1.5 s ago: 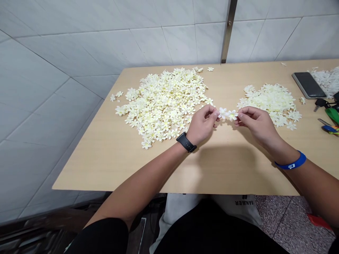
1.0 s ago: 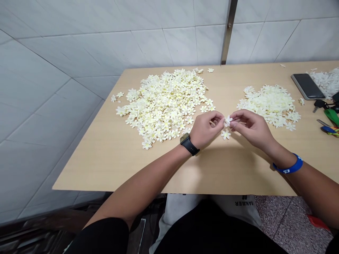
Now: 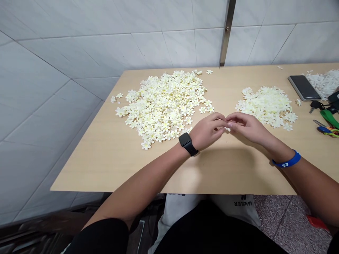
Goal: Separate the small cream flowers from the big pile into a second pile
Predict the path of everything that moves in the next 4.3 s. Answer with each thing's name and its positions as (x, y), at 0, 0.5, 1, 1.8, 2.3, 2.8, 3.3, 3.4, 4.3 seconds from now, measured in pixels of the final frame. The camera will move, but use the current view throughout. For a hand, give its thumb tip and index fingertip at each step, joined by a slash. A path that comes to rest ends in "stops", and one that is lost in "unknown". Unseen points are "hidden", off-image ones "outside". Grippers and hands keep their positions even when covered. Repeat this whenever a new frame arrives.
small cream flower stack: (227, 128) (230, 123) (229, 122) (224, 118) (226, 119) stops
left hand: (223, 128)/(229, 129) (225, 120)/(225, 126) (227, 123)/(225, 126) (231, 122)/(225, 125) (230, 119)/(226, 124) (231, 120)/(227, 125) (231, 121)/(227, 125) stops
right hand: (226, 125)/(225, 124) (229, 122)/(231, 117) (230, 121)/(233, 117) (228, 123)/(224, 125) (228, 122)/(226, 124) (229, 121)/(228, 125) (229, 122)/(227, 125) (229, 123)/(227, 126) (231, 124)/(228, 128)

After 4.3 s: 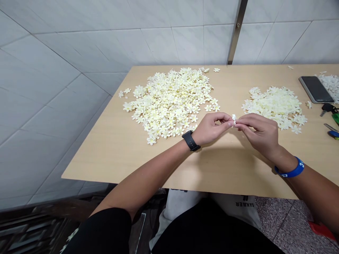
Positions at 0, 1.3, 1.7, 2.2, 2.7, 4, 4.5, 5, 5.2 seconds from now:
left hand: (239, 123)/(233, 126) (241, 126)/(232, 130) (239, 126)/(232, 128) (241, 123)/(231, 128) (240, 121)/(232, 126) (242, 123)/(233, 127) (245, 124)/(233, 127) (245, 127)/(233, 128) (242, 125)/(232, 127)

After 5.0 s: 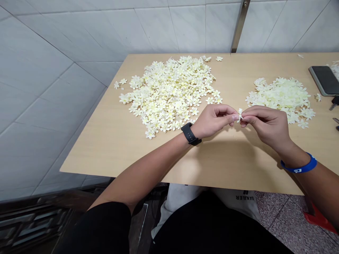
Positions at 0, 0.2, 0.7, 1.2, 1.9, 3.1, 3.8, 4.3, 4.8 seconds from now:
small cream flower stack: (240, 115) (239, 115) (233, 110) (235, 113) (232, 109) (238, 119) (239, 118) (238, 114) (235, 111)
small cream flower: hidden hidden (244, 111) (240, 128) (240, 128) hidden hidden hidden hidden
left hand: (251, 120)/(237, 122) (247, 118)/(235, 121) (229, 115)/(227, 116) (235, 117)/(234, 121) (228, 111)/(226, 116) (243, 119)/(235, 119) (241, 119)/(237, 120) (234, 118)/(236, 121) (227, 112)/(229, 115)
right hand: (242, 116)/(241, 124) (241, 117)/(241, 125) (248, 111)/(247, 116) (236, 118)/(234, 121) (287, 91)/(285, 85) (236, 119)/(236, 120) (238, 118)/(236, 120) (234, 119)/(236, 115) (254, 105)/(255, 103)

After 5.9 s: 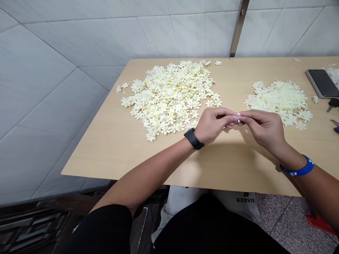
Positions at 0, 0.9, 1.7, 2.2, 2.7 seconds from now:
small cream flower stack: (239, 117) (239, 117) (232, 110) (237, 121) hidden
left hand: (241, 117)/(239, 119) (240, 120)/(240, 120) (228, 112)/(227, 114) (235, 120)/(236, 122) (226, 129)/(227, 125)
right hand: (242, 117)/(234, 119) (242, 116)/(235, 117) (264, 101)/(259, 103) (234, 120)/(234, 122) (259, 103)/(256, 104)

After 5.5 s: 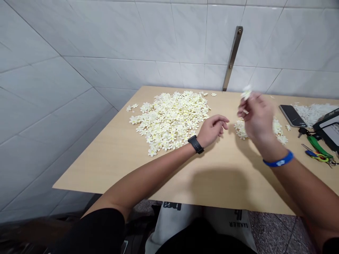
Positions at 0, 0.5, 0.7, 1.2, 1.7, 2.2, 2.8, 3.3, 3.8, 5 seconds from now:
layered cream flower: hidden (222, 120) (223, 119) (222, 129) (222, 128) (221, 128) (222, 128) (216, 123) (220, 125) (223, 127)
left hand: (222, 125)/(229, 125) (215, 115)/(220, 115) (216, 114)/(220, 114) (219, 124)/(219, 135) (219, 126)/(219, 132) (222, 126)/(219, 133) (222, 126)/(219, 132) (214, 122)/(213, 126) (217, 123)/(216, 128) (220, 126)/(220, 131)

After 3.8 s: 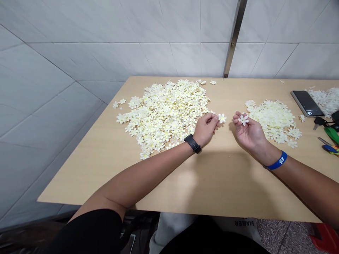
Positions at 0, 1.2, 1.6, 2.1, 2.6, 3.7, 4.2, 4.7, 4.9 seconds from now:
layered cream flower: (222, 119) (226, 121) (226, 123) (226, 123) (226, 124) (228, 125) stops
left hand: (219, 117)/(218, 123) (222, 120)/(222, 127) (226, 122)/(224, 128) (226, 122)/(225, 129) (227, 125)/(225, 132) (224, 125)/(223, 131) (231, 128)/(229, 134) (231, 128)/(229, 134) (228, 126)/(226, 133)
right hand: (239, 115)/(239, 115) (230, 123)/(234, 122) (225, 127)/(224, 128) (225, 127)/(225, 128) (226, 130)/(226, 130) (254, 115)/(251, 117) (230, 131)/(229, 133) (231, 131)/(229, 132) (235, 127)/(231, 131)

